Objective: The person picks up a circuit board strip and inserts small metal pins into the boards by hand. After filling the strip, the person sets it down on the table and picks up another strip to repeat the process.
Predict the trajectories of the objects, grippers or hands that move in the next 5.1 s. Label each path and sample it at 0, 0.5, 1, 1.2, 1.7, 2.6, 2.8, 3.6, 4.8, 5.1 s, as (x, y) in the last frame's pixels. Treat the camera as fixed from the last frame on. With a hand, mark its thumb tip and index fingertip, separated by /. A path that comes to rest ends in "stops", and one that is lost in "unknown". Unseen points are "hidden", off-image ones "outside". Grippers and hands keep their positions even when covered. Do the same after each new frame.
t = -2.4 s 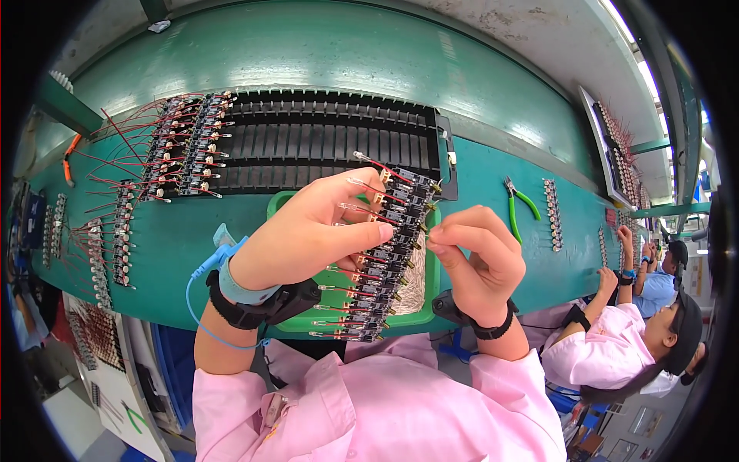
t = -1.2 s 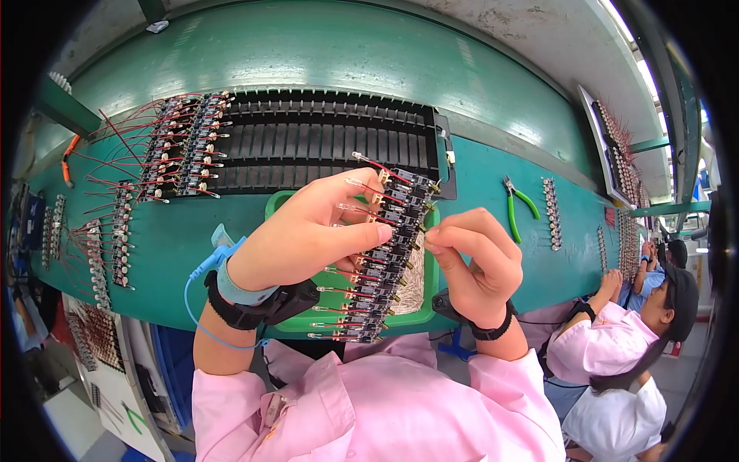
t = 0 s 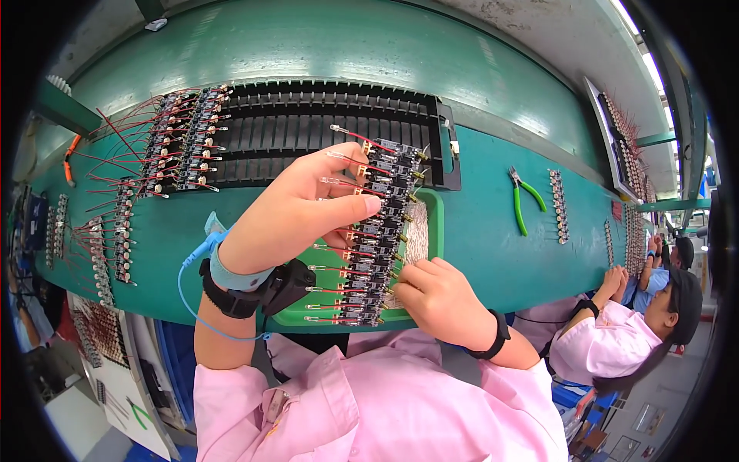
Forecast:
black circuit board strip with red wires: (379, 233) (380, 236) (382, 241) (383, 243) (388, 252) (387, 252) (388, 247) stops
thin metal pin: hidden (405, 279) (422, 267) (425, 240) (417, 241) hidden hidden hidden hidden hidden
left hand: (381, 201)/(384, 178) (384, 203)/(380, 186) (386, 212)/(390, 187) (387, 213)/(390, 188) (393, 215)/(399, 188) (395, 210)/(401, 183) (392, 203)/(398, 178) (396, 212)/(400, 189) (400, 216)/(403, 191) (401, 216)/(403, 188)
right hand: (410, 300)/(405, 294) (423, 282)/(420, 278) (434, 273)/(434, 267) (432, 247)/(433, 240) (421, 248)/(423, 239) (443, 241)/(448, 233) (435, 242)/(437, 234) (434, 244)/(439, 238) (440, 240)/(444, 236) (440, 240)/(444, 237)

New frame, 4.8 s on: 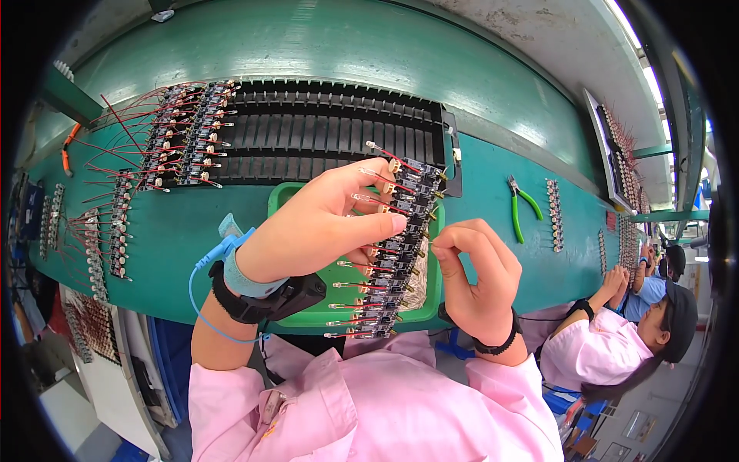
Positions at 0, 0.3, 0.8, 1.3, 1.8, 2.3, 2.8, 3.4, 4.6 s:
black circuit board strip with red wires: (397, 251) (396, 251) (398, 251) (397, 253) (399, 268) (391, 250) (387, 235) (389, 239) (393, 243)
thin metal pin: (428, 240) (427, 240) (427, 241) (430, 241) (435, 254) hidden hidden hidden hidden
left hand: (407, 220)/(408, 195) (407, 219)/(409, 192) (409, 223)/(411, 195) (405, 225)/(411, 198) (406, 237)/(420, 206) (398, 218)/(408, 187) (392, 204)/(400, 170) (397, 205)/(402, 178) (400, 211)/(409, 181)
right hand: (443, 244)/(447, 240) (442, 245)/(447, 241) (439, 245)/(445, 241) (443, 240)/(448, 239) (442, 247)/(447, 250) (441, 260)/(448, 251) (408, 302)/(413, 300) (433, 281)/(431, 277) (437, 277)/(437, 271)

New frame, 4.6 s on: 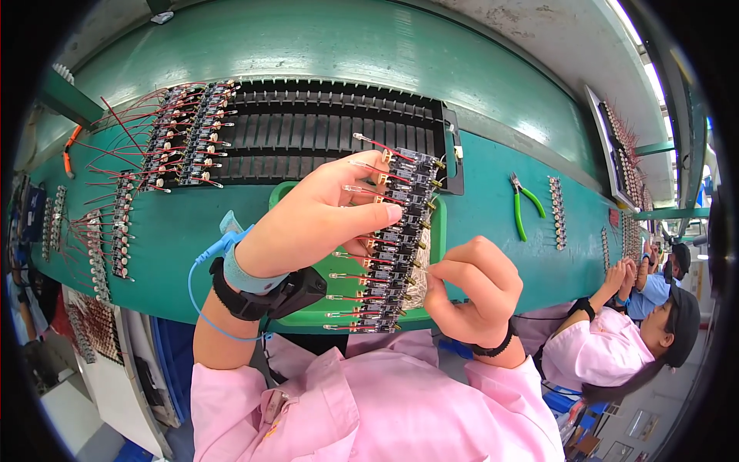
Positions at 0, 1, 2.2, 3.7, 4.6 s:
black circuit board strip with red wires: (394, 241) (397, 247) (399, 257) (393, 237) (386, 225)
left hand: (401, 209)/(410, 179) (403, 214)/(412, 184) (407, 218)/(417, 192) (399, 201)/(406, 175) (387, 185)/(390, 163)

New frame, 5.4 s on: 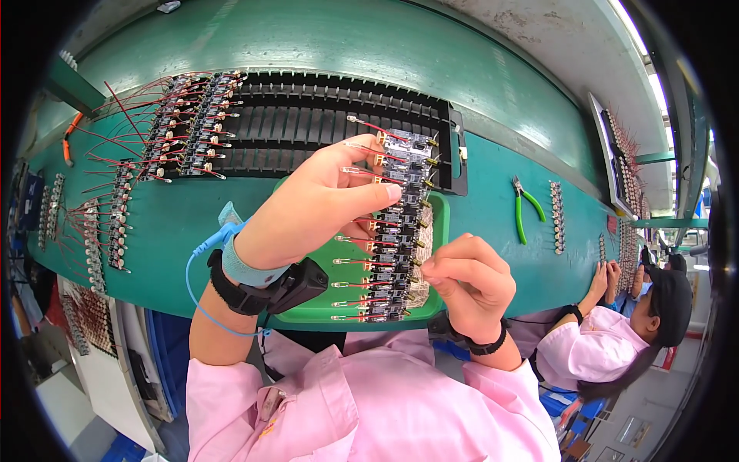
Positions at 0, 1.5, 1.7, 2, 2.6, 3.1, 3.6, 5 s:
thin metal pin: hidden hidden hidden hidden (439, 282) (425, 280) (421, 279) hidden
right hand: (424, 276)/(429, 270) (442, 264)/(445, 256) (421, 288)/(423, 283) (418, 298)/(418, 296) (442, 286)/(446, 280) (427, 285)/(434, 280) (425, 287)/(431, 282) (433, 293)/(441, 289)

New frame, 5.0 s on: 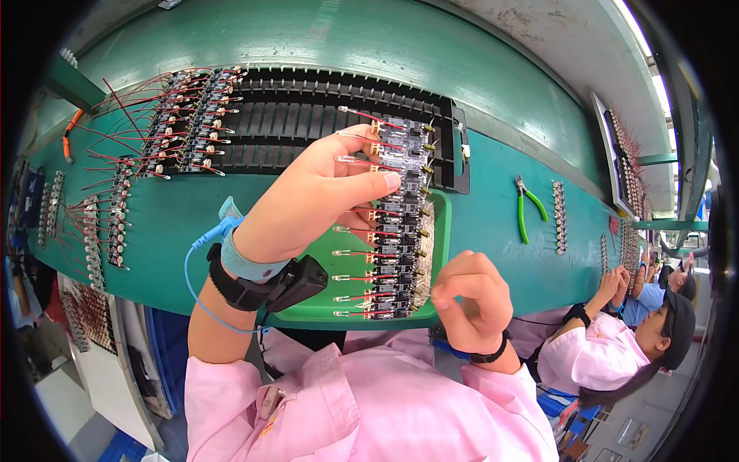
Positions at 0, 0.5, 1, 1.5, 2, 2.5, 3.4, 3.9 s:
black circuit board strip with red wires: (396, 219) (396, 218) (396, 220) (397, 220) (395, 217) (393, 213) (388, 199) (388, 199)
left hand: (400, 176)/(401, 155) (396, 174)/(396, 153) (398, 174)/(399, 153) (400, 175)/(401, 153) (398, 173)/(398, 152) (396, 168)/(397, 150) (382, 153)/(383, 130) (382, 152)/(383, 133)
right hand: (433, 292)/(442, 289) (430, 298)/(436, 293) (428, 297)/(433, 293) (432, 294)/(436, 289) (433, 283)/(437, 273) (416, 300)/(419, 297) (439, 287)/(442, 284) (443, 290)/(446, 290)

